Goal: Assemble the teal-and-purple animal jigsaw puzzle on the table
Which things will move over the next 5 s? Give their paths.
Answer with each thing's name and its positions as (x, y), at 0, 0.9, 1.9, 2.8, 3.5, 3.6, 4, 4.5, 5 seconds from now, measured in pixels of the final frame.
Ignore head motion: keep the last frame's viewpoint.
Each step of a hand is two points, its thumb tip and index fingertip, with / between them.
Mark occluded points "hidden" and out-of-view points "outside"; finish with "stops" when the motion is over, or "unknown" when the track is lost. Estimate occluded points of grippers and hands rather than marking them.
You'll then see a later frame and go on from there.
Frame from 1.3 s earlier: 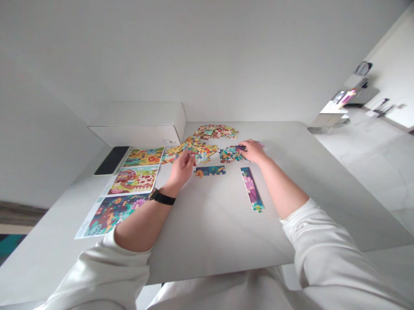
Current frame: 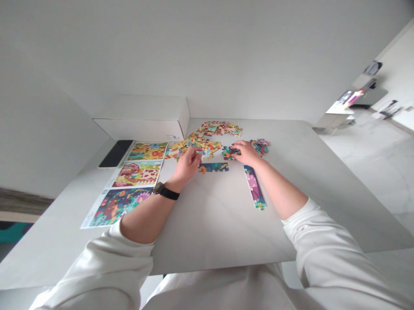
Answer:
teal puzzle piece with yellow-orange flower: hidden (233, 138) (223, 186) (218, 205) (216, 214) stops
left hand: (200, 154)/(201, 152) (205, 154)/(204, 150) (224, 190)/(216, 190) (212, 190)/(211, 185) (212, 216)/(215, 203) (212, 215)/(214, 206) (213, 214)/(216, 209) (210, 178)/(202, 189) (220, 137)/(220, 138)
right hand: (232, 155)/(229, 150) (235, 143)/(236, 137) (227, 191)/(221, 183) (221, 209)/(218, 202) (222, 218)/(219, 213) (222, 219)/(219, 213) (220, 219)/(218, 211) (248, 164)/(245, 161) (240, 148)/(236, 144)

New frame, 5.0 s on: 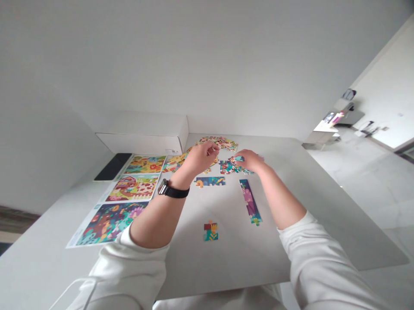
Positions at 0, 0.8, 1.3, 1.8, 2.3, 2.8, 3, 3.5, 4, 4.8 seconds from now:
left hand: (217, 153)/(218, 154) (226, 173)/(227, 163) (221, 168)/(227, 159) (220, 156)/(220, 151) (224, 169)/(223, 165) (225, 171)/(224, 170) (219, 160)/(222, 160) (220, 169)/(225, 168) (220, 167)/(227, 160) (222, 167)/(226, 156)
right hand: (236, 163)/(233, 159) (229, 174)/(225, 165) (234, 165)/(232, 161) (228, 163)/(227, 160) (236, 164)/(233, 160) (241, 162)/(241, 160) (238, 172)/(240, 170) (241, 173)/(238, 166) stops

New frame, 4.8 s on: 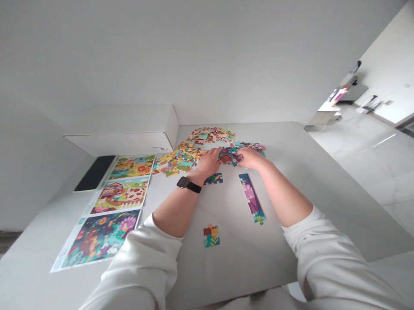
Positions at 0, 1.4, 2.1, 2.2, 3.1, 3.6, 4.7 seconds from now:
teal puzzle piece with purple flower: hidden (225, 209) (223, 213) (225, 215) (227, 234) (224, 231) (221, 232)
left hand: (219, 161)/(223, 149) (223, 209)/(215, 211) (218, 211)/(211, 216) (214, 209)/(209, 212) (216, 230)/(215, 226) (213, 228)/(213, 224) (222, 170)/(225, 156)
right hand: (237, 165)/(235, 159) (231, 203)/(232, 193) (229, 213)/(220, 209) (230, 215)/(222, 211) (233, 235)/(226, 233) (229, 233)/(221, 232) (265, 158)/(261, 157)

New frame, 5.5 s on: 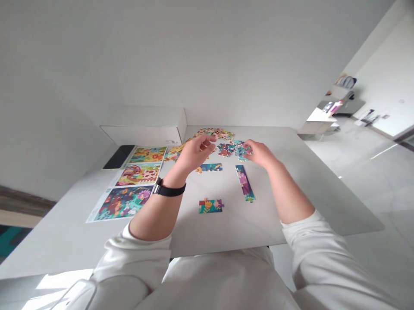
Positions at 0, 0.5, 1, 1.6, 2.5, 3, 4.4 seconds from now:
light blue puzzle piece with leaf pattern: (245, 151) (217, 160) (223, 157) (222, 155) (216, 157) (190, 193) (182, 204)
left hand: (215, 146)/(215, 143) (220, 160)/(217, 157) (224, 154)/(217, 158) (219, 154)/(214, 159) (219, 155)/(213, 153) (194, 191)/(193, 182) (186, 209)/(187, 199)
right hand: (244, 157)/(242, 149) (225, 164)/(218, 150) (222, 155)/(227, 158) (226, 149)/(229, 154) (214, 164)/(221, 165) (214, 208)/(209, 200) (210, 214)/(205, 204)

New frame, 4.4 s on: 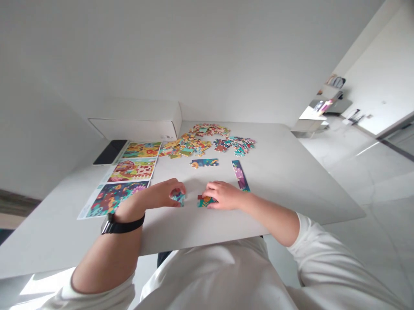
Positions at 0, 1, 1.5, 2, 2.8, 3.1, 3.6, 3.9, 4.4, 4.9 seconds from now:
teal puzzle piece with red patch: hidden hidden (233, 143) (210, 142) (206, 154) (205, 155) (203, 160) (203, 161) (199, 162) (196, 167)
left hand: (182, 203)/(183, 194) (208, 148)/(207, 141) (200, 140)/(198, 136) (209, 145)/(202, 146) (201, 145)/(199, 148) (200, 144)/(193, 151) (206, 157)/(204, 154) (204, 157)/(203, 154) (200, 160)/(196, 159) (195, 165)/(191, 164)
right hand: (207, 208)/(202, 198) (246, 148)/(252, 144) (235, 150)/(231, 137) (215, 148)/(210, 129) (208, 154)/(213, 157) (208, 156)/(212, 158) (208, 160)/(211, 163) (205, 162)/(210, 165) (204, 164)/(207, 168) (202, 170)/(204, 173)

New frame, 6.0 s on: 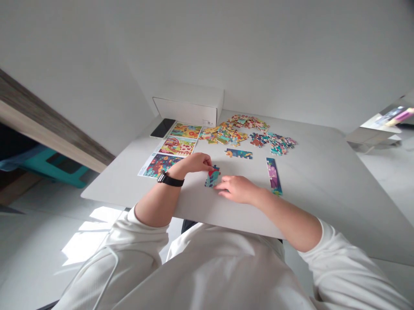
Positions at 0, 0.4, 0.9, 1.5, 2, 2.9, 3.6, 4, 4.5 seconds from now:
left hand: (213, 171)/(210, 169) (212, 175)/(212, 168) (211, 174)/(212, 169) (212, 174)/(210, 168) (215, 155)/(208, 160) (254, 121)/(250, 119) (247, 120)/(243, 119) (247, 121)/(243, 122) (251, 123)/(245, 124)
right hand: (220, 193)/(214, 191) (220, 193)/(214, 190) (220, 194)/(214, 190) (218, 194)/(213, 190) (244, 160)/(237, 153) unknown

